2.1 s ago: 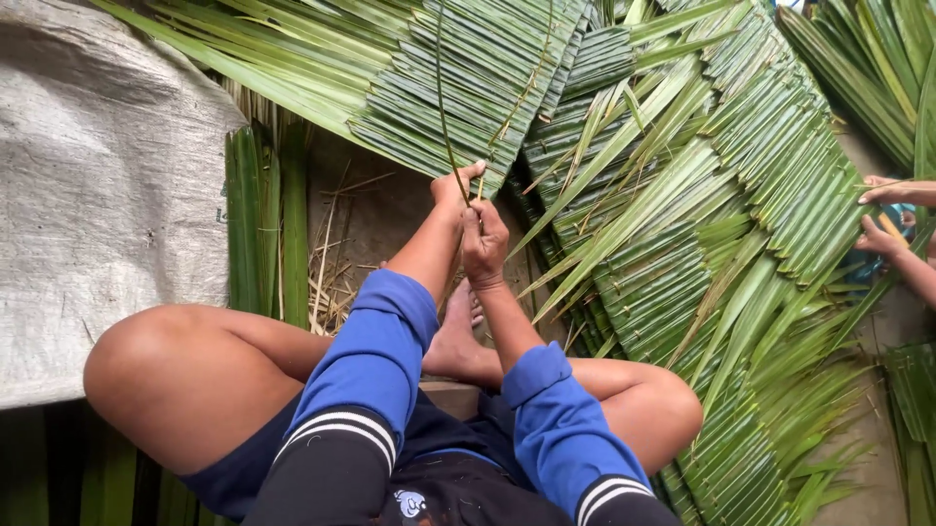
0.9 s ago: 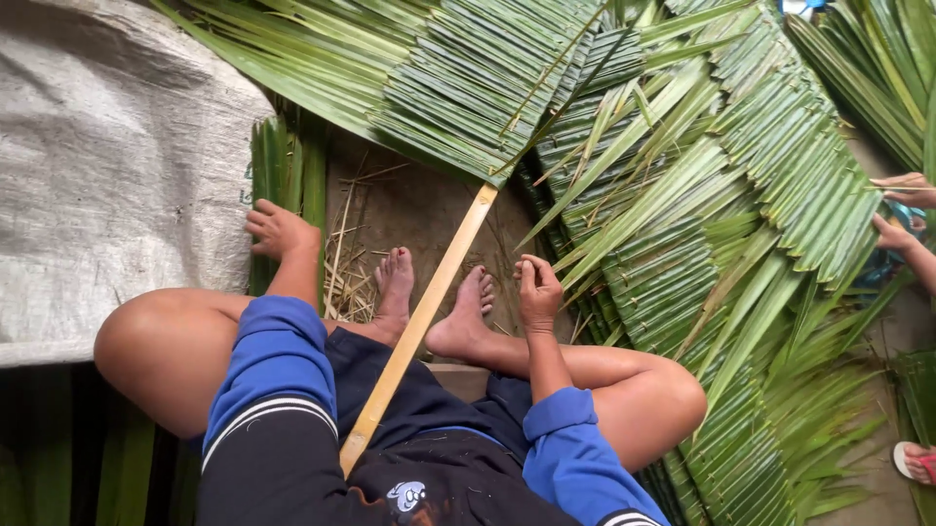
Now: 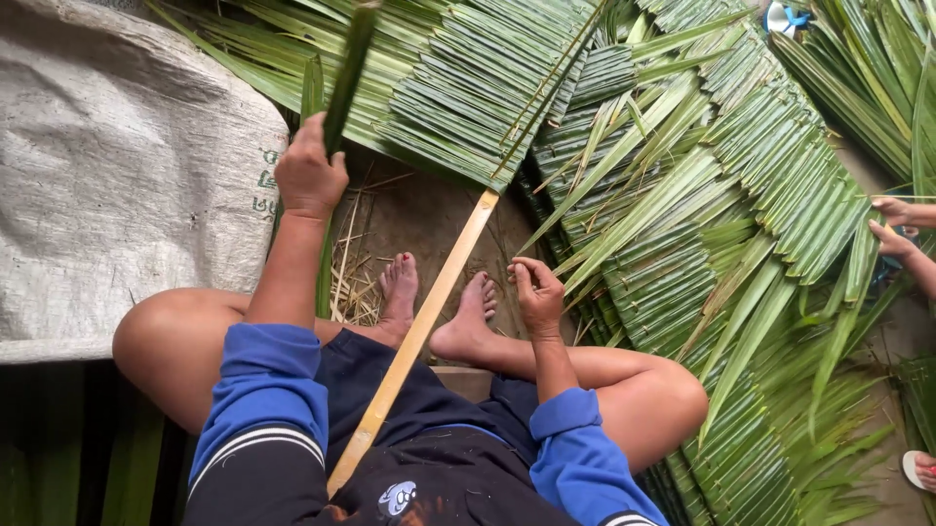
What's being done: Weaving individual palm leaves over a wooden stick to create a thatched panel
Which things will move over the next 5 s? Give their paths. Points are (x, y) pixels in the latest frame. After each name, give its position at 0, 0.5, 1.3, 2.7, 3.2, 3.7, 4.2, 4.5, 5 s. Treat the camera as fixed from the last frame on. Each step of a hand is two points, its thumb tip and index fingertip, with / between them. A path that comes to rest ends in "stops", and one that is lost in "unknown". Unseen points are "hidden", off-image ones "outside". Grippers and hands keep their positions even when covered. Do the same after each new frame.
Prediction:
bunch of long green palm leaves: (325, 146) hidden (500, 201) (515, 223) (498, 230) (487, 220) (501, 234) (513, 224) (507, 221)
left hand: (336, 158)/(320, 116) (341, 185)/(283, 170) (430, 176)/(414, 186) (447, 210)/(428, 203) (456, 201)/(446, 198) (456, 194)/(449, 199) (440, 198)/(428, 208) (439, 186)/(427, 197) (434, 183)/(422, 193)
right hand: (519, 263)/(513, 260) (382, 262)/(395, 201) (529, 233)/(536, 189) (521, 216)/(525, 192) (523, 230)/(532, 206) (515, 232)/(526, 208) (526, 235)/(524, 212) (526, 218)/(523, 196) (514, 217)/(517, 198)

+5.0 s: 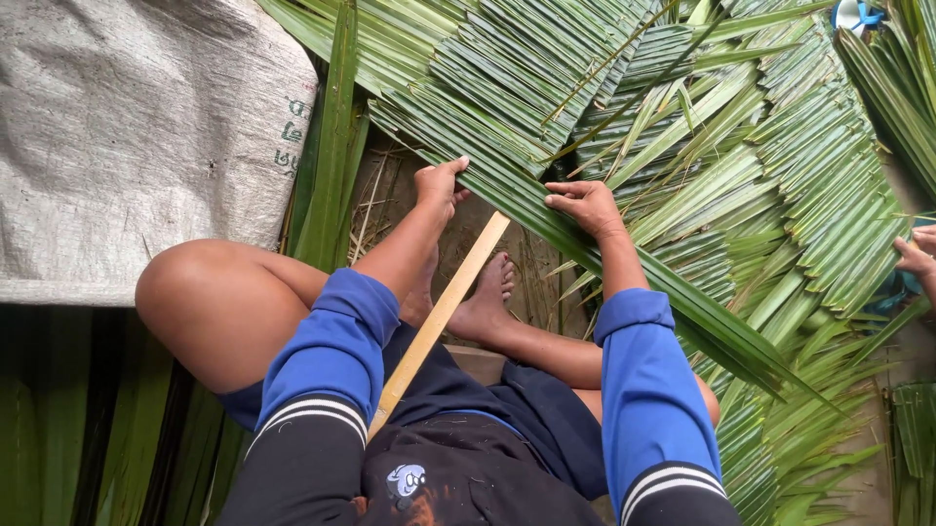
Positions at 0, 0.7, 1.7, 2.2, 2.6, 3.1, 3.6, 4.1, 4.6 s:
flat wooden stick: (440, 313) (440, 313) (440, 313) (440, 313) (440, 313) (478, 275) stops
bunch of long green palm leaves: (548, 213) (549, 218) (544, 214) (537, 212) (535, 217) (456, 167) (449, 160) (420, 117) (413, 119)
left hand: (463, 158)/(449, 168) (471, 163)/(457, 175) (515, 182)/(495, 190) (516, 184)/(495, 191) (515, 187)/(494, 192) (513, 184)/(490, 193) (495, 146)/(476, 169) (410, 87)/(401, 89) (420, 107)/(399, 120)
right hand: (545, 205)/(550, 185) (550, 207)/(558, 187) (555, 208)/(557, 192) (533, 217)/(534, 199) (527, 211)/(537, 206) (519, 181)/(529, 188) stops

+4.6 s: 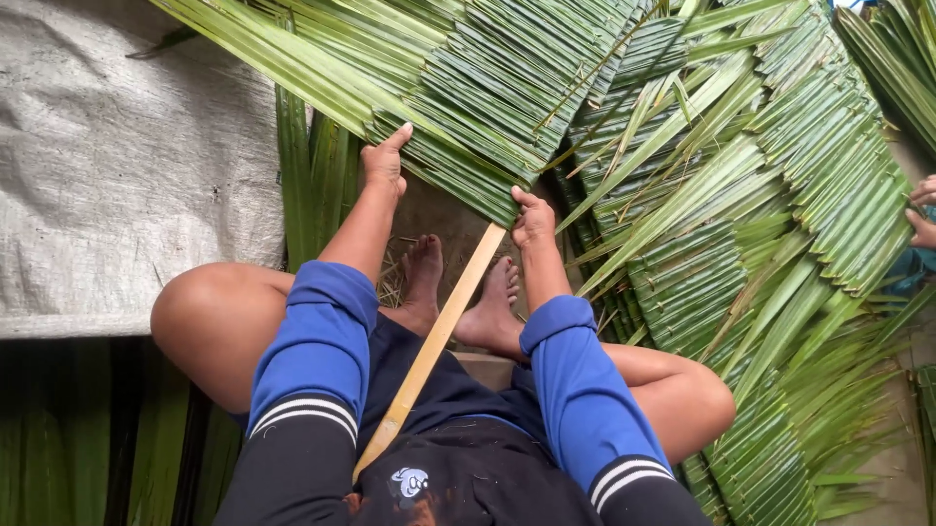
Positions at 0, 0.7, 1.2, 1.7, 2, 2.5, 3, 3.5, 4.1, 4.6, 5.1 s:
thatched palm leaf panel: (524, 80) (524, 80) (524, 80) (524, 80) (524, 80) (524, 80) (524, 80) (526, 38) (537, 37) (538, 33) (534, 20)
flat wooden stick: (436, 342) (436, 342) (436, 342) (436, 342) (436, 342) (436, 342) (436, 342) (489, 239) (514, 214) (520, 192) (514, 187)
thin stitching strip: (615, 90) (615, 90) (615, 90) (615, 90) (615, 90) (615, 90) (615, 90) (615, 90) (615, 90) (647, 32) (650, 21)
bunch of long green palm leaves: (402, 139) (376, 161) (380, 150) (378, 146) (388, 117) (396, 110) (407, 92) (411, 110) (418, 106) stops
left hand: (407, 128)/(388, 141) (402, 156)/(394, 179) (410, 145)/(397, 164) (409, 135)/(400, 158) (416, 109)/(406, 137) (420, 100)/(410, 129) (427, 77)/(410, 109) (495, 118)/(471, 142) (502, 122)/(482, 144) stops
right hand: (517, 188)/(522, 192) (535, 195)/(527, 195) (536, 188)/(524, 195) (543, 174)/(531, 181) (549, 167)/(539, 169) (551, 163)/(537, 170) (543, 141)/(544, 146) (532, 146)/(542, 149) (531, 149)/(543, 151) (579, 110)/(588, 98) (566, 76)/(565, 73)

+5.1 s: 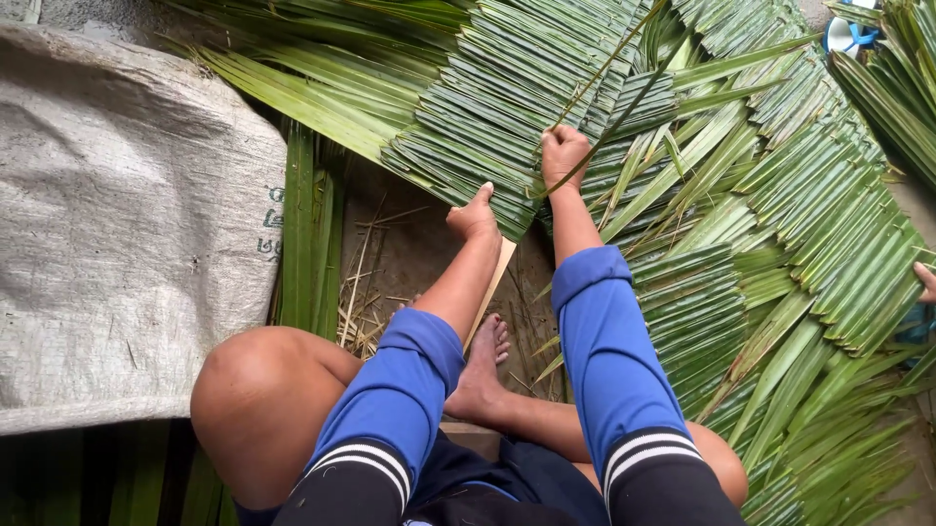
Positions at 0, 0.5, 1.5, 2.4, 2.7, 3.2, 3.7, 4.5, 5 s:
thatched palm leaf panel: (509, 110) (513, 117) (514, 125) (501, 108) (496, 118) (494, 114) (491, 124) stops
flat wooden stick: (493, 283) (498, 295) (489, 315) (479, 320) (473, 325) (477, 289) (476, 300) (480, 308) (482, 309)
thin stitching strip: (614, 117) (605, 132) (557, 126) (518, 185) (505, 207) (511, 190) (505, 201) (520, 233) (533, 223)
right hand: (545, 134)/(544, 132) (538, 189)/(538, 184) (524, 197)/(528, 195) (495, 247)/(497, 239) (514, 237)/(518, 227) (499, 219)/(501, 215) (498, 225)/(500, 222) (504, 227)/(510, 221) (513, 223)/(510, 226)

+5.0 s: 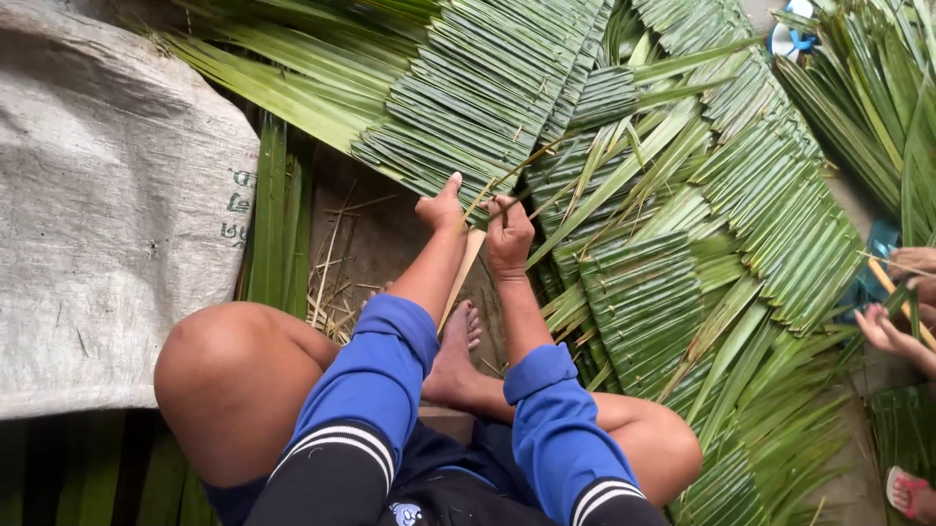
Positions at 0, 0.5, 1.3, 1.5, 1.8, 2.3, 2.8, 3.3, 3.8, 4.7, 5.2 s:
thin stitching strip: (512, 197) (543, 155) (513, 160) (512, 161) (512, 157) (509, 155) (514, 159) (509, 178) (508, 152) (502, 165) (477, 97)
left hand: (459, 170)/(439, 191) (466, 175)/(446, 194) (466, 168)/(447, 186) (468, 168)/(448, 187) (467, 169)/(447, 188) (466, 169)/(447, 188) (469, 170)/(449, 190) (467, 168)/(449, 187) (485, 192)/(473, 201) stops
right hand: (493, 203)/(490, 206) (606, 132)/(622, 119) (509, 166)/(515, 166) (507, 164)/(512, 162) (502, 167)/(505, 164) (493, 204)/(499, 192) (487, 208)/(490, 216) (479, 209)/(485, 217) (479, 202)/(482, 202) (449, 234)/(459, 224) (466, 229)/(464, 227)

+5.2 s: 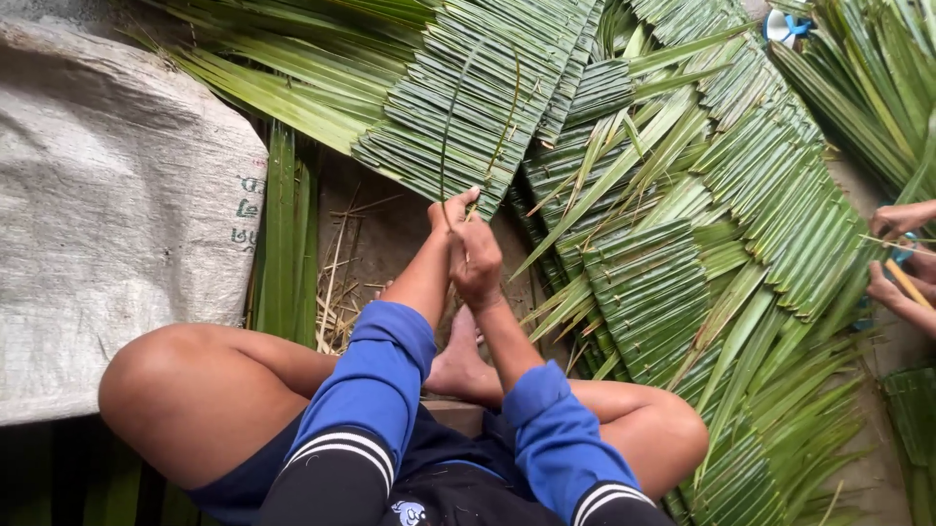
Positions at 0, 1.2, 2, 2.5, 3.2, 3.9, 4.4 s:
flat wooden stick: (449, 292) (476, 239) (412, 387) stops
thin stitching strip: (456, 95) (398, 101) (488, 123) stops
bunch of long green palm leaves: (278, 231) (278, 231) (266, 235) (274, 237) (247, 212) (170, 222) (551, 295)
left hand: (472, 192)/(460, 204) (476, 191)/(462, 196) (306, 269)/(258, 238) (279, 264)/(261, 252) (231, 236)/(224, 229) (199, 177)/(191, 164) (468, 289)/(488, 242)
right hand: (457, 228)/(454, 226) (449, 243)/(442, 245) (481, 285)/(474, 279) (520, 298)/(513, 291) (514, 307)/(508, 304) (515, 306)/(509, 299) (531, 267)/(540, 255)

